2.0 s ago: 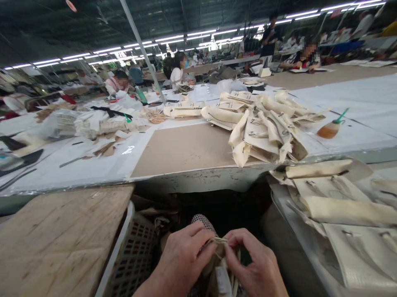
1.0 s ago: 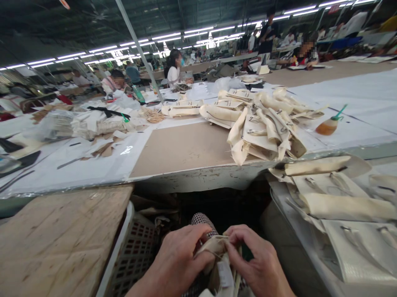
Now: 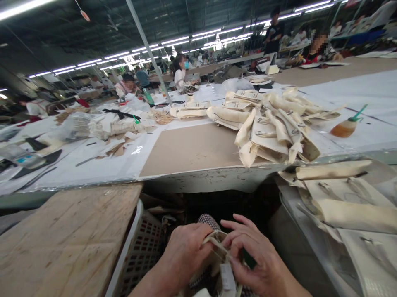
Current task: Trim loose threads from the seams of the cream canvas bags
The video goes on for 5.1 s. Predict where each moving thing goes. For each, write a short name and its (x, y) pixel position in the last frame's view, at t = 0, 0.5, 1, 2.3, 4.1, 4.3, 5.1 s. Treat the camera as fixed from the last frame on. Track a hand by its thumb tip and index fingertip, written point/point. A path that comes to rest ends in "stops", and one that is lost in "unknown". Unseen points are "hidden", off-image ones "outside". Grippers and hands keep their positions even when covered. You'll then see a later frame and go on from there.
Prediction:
cream canvas handbag: (222, 266) (223, 271) (218, 271) (224, 270) (214, 265) (196, 270) outside
left hand: (211, 240)/(211, 245) (217, 246)/(216, 243) (213, 244)/(213, 244) (214, 242)/(217, 251) (227, 232)/(225, 239) (218, 217)/(216, 224) (176, 262)/(178, 278)
right hand: (237, 249)/(234, 261) (234, 246)/(236, 259) (233, 246)/(236, 254) (236, 244)/(237, 236) (252, 254)/(237, 251) outside/(186, 286) outside

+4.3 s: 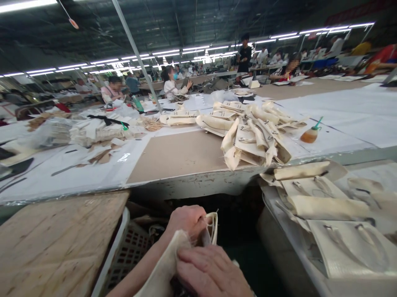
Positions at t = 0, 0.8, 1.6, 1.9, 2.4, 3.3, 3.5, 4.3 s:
cream canvas handbag: (183, 262) outside (181, 275) (180, 283) (191, 268) (196, 266) stops
left hand: (205, 216)/(203, 224) (164, 261)/(166, 277) (157, 238)/(151, 259) (155, 247)/(150, 270) (156, 254)/(164, 231) (181, 242)/(180, 257) (181, 242)/(182, 256) (186, 234)/(181, 245)
right hand: (191, 296)/(173, 269) outside (203, 253)/(193, 248) (211, 265)/(202, 265) (212, 257)/(201, 255) (205, 247)/(197, 238) (205, 245)/(197, 236) (204, 242)/(200, 252)

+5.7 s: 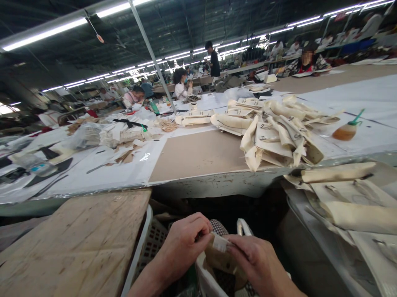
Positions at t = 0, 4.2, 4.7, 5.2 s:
cream canvas handbag: (221, 266) hidden (215, 293) (214, 265)
left hand: (206, 234)/(203, 243) (192, 264)/(189, 243) outside (185, 267)/(193, 261)

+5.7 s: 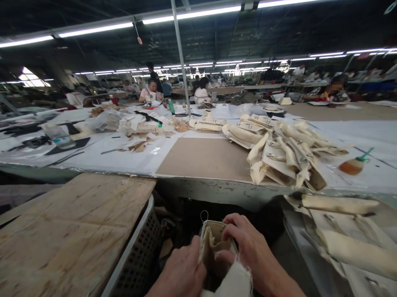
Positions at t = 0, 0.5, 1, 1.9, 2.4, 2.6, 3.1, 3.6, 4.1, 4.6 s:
cream canvas handbag: (222, 264) (214, 265) (226, 266) (237, 264) (236, 281) (238, 285) (249, 289) (248, 285) (244, 278) (237, 275)
left hand: (196, 262)/(203, 256) (201, 244)/(216, 234) (217, 236)/(226, 247) (223, 229)/(223, 238) (222, 230)/(223, 240) (222, 234)/(223, 246) (230, 244)/(232, 257) (224, 245)/(228, 260) (226, 239)/(226, 252) (221, 239)/(222, 252)
right hand: (223, 254)/(224, 245) (226, 247)/(223, 250) (234, 247)/(233, 251) (242, 275)/(239, 239) unknown

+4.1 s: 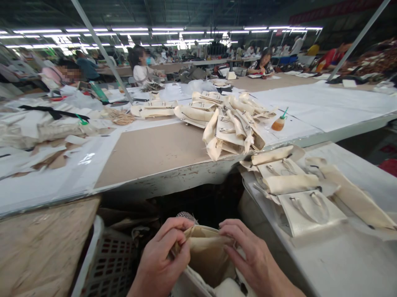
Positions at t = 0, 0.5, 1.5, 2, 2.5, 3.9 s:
cream canvas handbag: (208, 266) (202, 266) (205, 267) (208, 264) (217, 267) (201, 268)
left hand: (184, 238)/(184, 255) (180, 240)/(181, 255) (182, 239)/(187, 247) (184, 235)/(190, 244) (188, 232)/(194, 240) (188, 245)/(193, 256)
right hand: (232, 247)/(220, 238) (221, 244)/(221, 247) (218, 236)/(221, 246) (218, 236)/(220, 232) (220, 241)/(223, 255) (209, 239)/(207, 242)

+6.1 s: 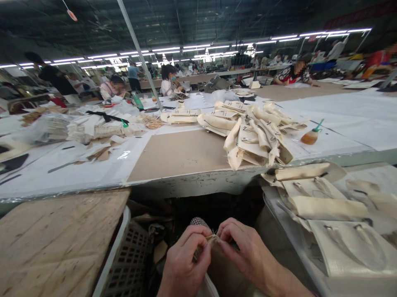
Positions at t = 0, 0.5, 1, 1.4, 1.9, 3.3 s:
cream canvas handbag: (218, 271) (217, 274) (211, 273) (205, 269) (207, 265) (207, 273)
left hand: (205, 242)/(209, 255) (207, 241)/(208, 257) (197, 245)/(202, 256) (192, 240)/(196, 248) (193, 241)/(201, 247) (192, 242)/(201, 240)
right hand: (222, 241)/(226, 250) (217, 244)/(210, 237) (213, 242)/(204, 242) (215, 241)/(207, 243) (213, 237)/(203, 236) unknown

